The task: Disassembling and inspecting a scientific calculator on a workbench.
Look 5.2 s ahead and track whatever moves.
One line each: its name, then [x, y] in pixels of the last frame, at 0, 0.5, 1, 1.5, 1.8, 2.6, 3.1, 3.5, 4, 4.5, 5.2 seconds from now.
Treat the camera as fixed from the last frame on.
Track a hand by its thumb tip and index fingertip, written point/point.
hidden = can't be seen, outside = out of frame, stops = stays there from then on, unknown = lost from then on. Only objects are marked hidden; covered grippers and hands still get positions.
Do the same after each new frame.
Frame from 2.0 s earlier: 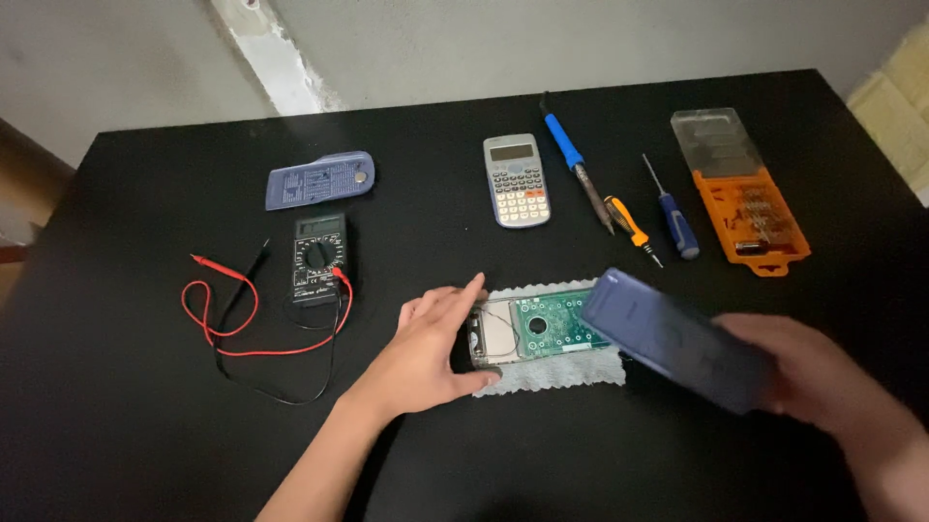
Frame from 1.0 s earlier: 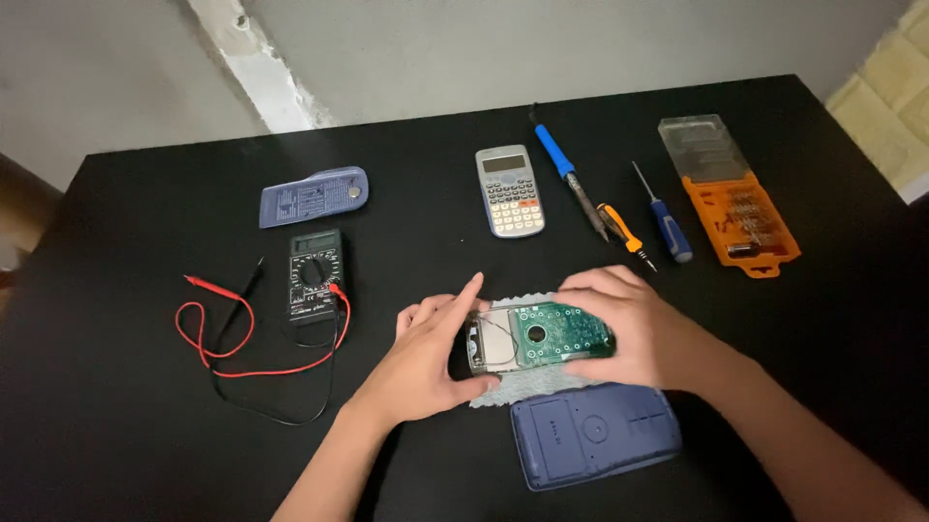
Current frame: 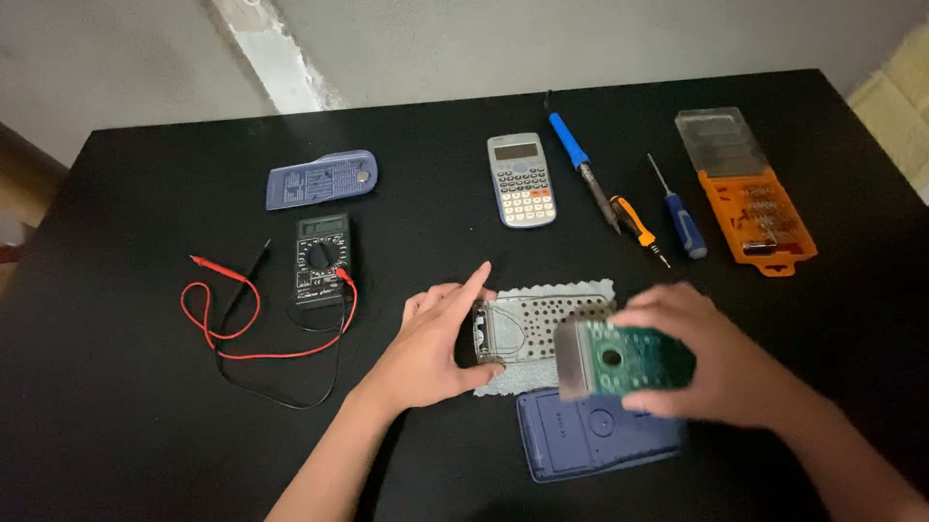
green circuit board with display: [624, 360] [602, 416] stops
gray dotted rubber keypad membrane: [563, 322] [563, 322] [567, 323] [568, 325] [568, 327] [610, 430] [604, 415] [604, 401] stops
orange and black screwdriver: [637, 228] [637, 228] [637, 228] [637, 228] [637, 228] [637, 228] [637, 228] [637, 228] [642, 215] [628, 292] [616, 299]
left hand: [490, 378]/[486, 270] [493, 376]/[491, 271] [488, 375]/[484, 266] [487, 374]/[483, 266] [488, 373]/[484, 267] [490, 375]/[486, 270] [490, 373]/[487, 269] [489, 374]/[488, 269] [487, 373]/[487, 268] [526, 379]/[517, 273] [521, 377]/[516, 275]
right hand: [630, 414]/[610, 334] [616, 465]/[588, 379] [571, 364]/[564, 299] [573, 350]/[566, 309] [576, 324]/[573, 316] [616, 412]/[595, 410] [616, 396]/[595, 383] [648, 304]/[646, 288] [645, 238]/[663, 204] [587, 295]/[607, 304] [581, 303]/[601, 310]

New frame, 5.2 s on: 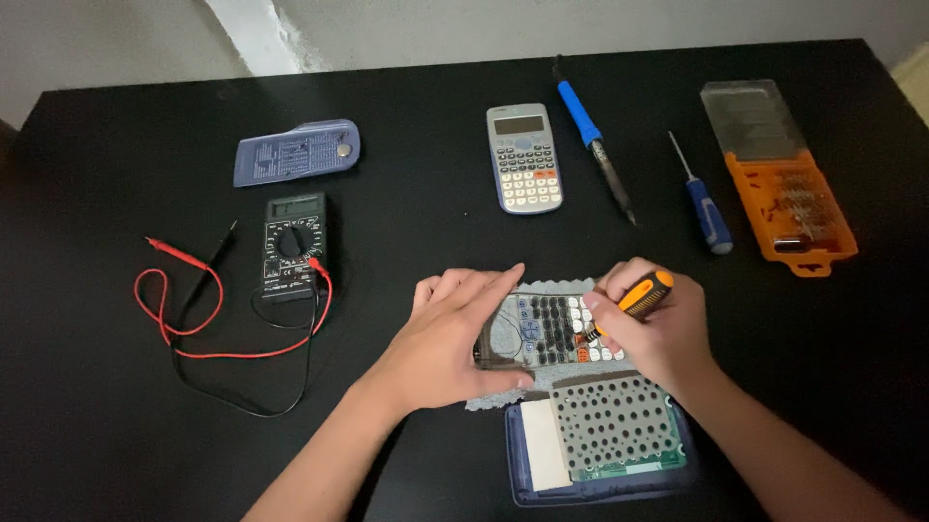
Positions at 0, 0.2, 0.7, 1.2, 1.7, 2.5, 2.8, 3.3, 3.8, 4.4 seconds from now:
orange and black screwdriver: [631, 303] [627, 305] [627, 304] [628, 306] [630, 296] [630, 295] [636, 288] stops
right hand: [590, 304]/[612, 313] [585, 305]/[606, 316] [587, 305]/[608, 315] [585, 309]/[607, 318] [588, 298]/[607, 305] [584, 297]/[604, 306] [591, 287]/[613, 297] stops

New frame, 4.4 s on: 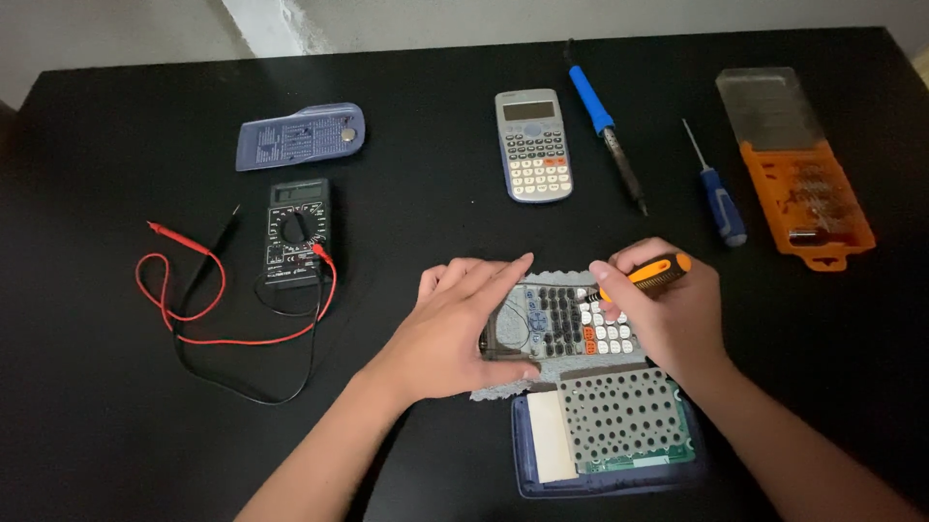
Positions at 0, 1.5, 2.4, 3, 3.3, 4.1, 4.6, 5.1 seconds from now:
orange and black screwdriver: [643, 276] [642, 280] [642, 291] [640, 291] [638, 304] [637, 288] [607, 340] [629, 299]
right hand: [600, 271]/[618, 283] [600, 280]/[616, 290] [593, 293]/[611, 306] [597, 295]/[615, 306] [590, 297]/[615, 317] [596, 292]/[616, 305] [569, 340]/[593, 346] [585, 313]/[600, 306]

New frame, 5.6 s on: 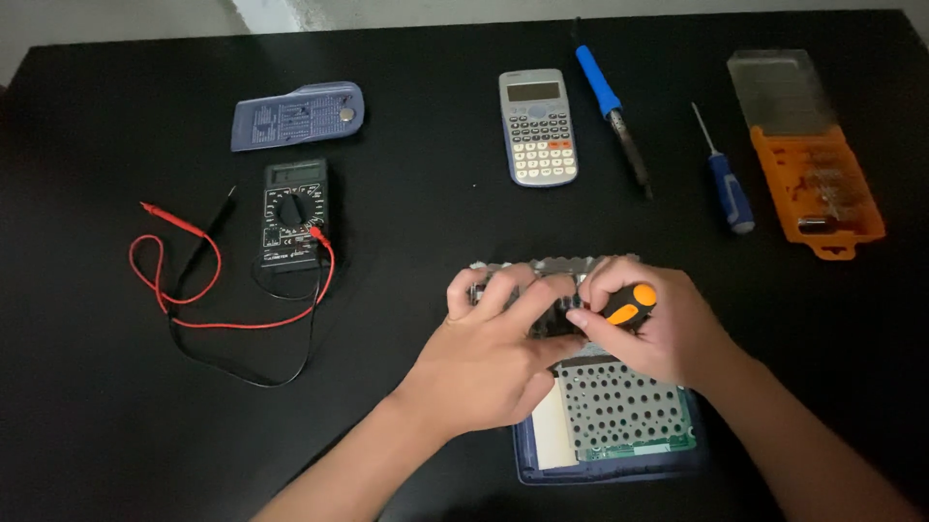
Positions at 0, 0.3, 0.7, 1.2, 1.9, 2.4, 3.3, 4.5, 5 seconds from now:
orange and black screwdriver: [621, 312] [622, 307] [650, 282] [646, 302] [631, 329] [626, 332] [626, 330] [642, 287] [638, 292]
left hand: [542, 366]/[574, 340] [544, 363]/[572, 328] [543, 364]/[574, 334] [540, 362]/[573, 337] [542, 362]/[562, 338] [542, 356]/[570, 335] [550, 348]/[569, 330] [548, 364]/[573, 339] [551, 358]/[574, 338]
right hand: [578, 326]/[598, 308] [579, 321]/[598, 304] [601, 288]/[621, 280] [598, 316]/[615, 310] [591, 365]/[600, 339] [601, 368]/[593, 336] [606, 363]/[594, 332] [603, 325]/[615, 291] [602, 329]/[603, 303]

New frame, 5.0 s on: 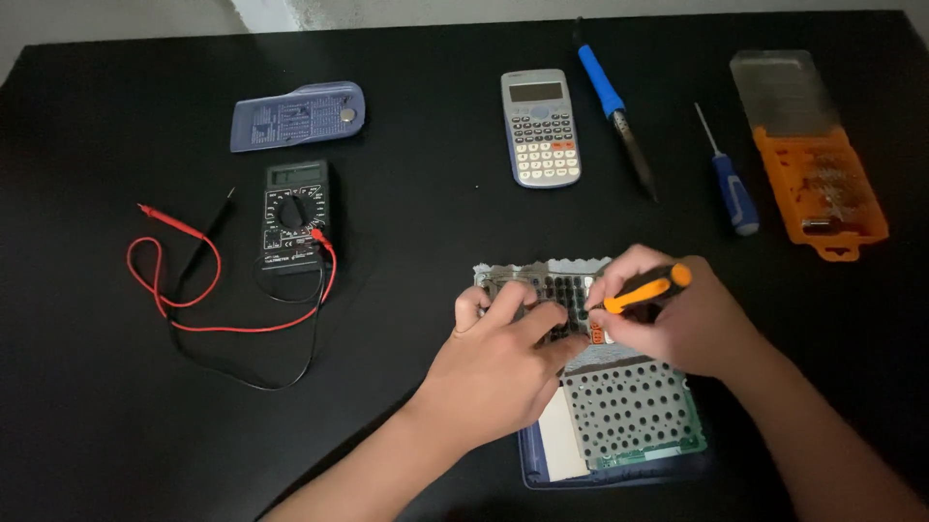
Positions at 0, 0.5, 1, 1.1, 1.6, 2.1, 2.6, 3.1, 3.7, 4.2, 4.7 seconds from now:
orange and black screwdriver: [640, 293] [641, 300] [629, 303] [632, 303] [671, 276] [640, 277] [650, 276] [637, 285] [691, 253] [699, 242] [688, 254]
left hand: [554, 360]/[577, 339] [551, 357]/[559, 335] [559, 348]/[562, 324] [558, 352]/[566, 320] [557, 353]/[563, 330] [570, 351]/[567, 327] [574, 348]/[570, 320] [574, 357]/[574, 307] [575, 359]/[575, 303] [526, 377]/[512, 272] [525, 374]/[512, 274]
right hand: [604, 330]/[605, 303] [605, 344]/[610, 314] [597, 343]/[600, 312] [600, 344]/[601, 315] [624, 316]/[638, 277] [604, 311]/[612, 279] [611, 319]/[620, 278] [613, 326]/[616, 293] [644, 294]/[663, 261] [657, 283]/[665, 252] [648, 295]/[656, 275]

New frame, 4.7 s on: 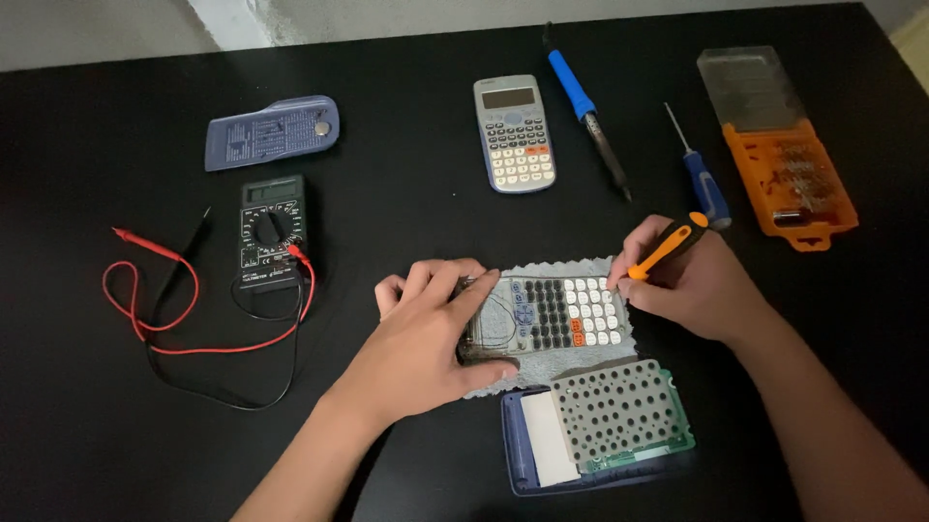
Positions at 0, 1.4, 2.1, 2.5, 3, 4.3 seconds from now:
orange and black screwdriver: [663, 251] [634, 287] [607, 308] [613, 289] [609, 300] [608, 302]
left hand: [509, 377]/[493, 278] [509, 373]/[493, 277] [510, 372]/[492, 277] [509, 370]/[493, 276] [510, 372]/[492, 278] [516, 356]/[529, 316]
right hand: [628, 292]/[634, 272] [595, 328]/[599, 295] [576, 350]/[571, 316] [575, 322]/[580, 291] [571, 339]/[572, 305] [571, 340]/[571, 303]

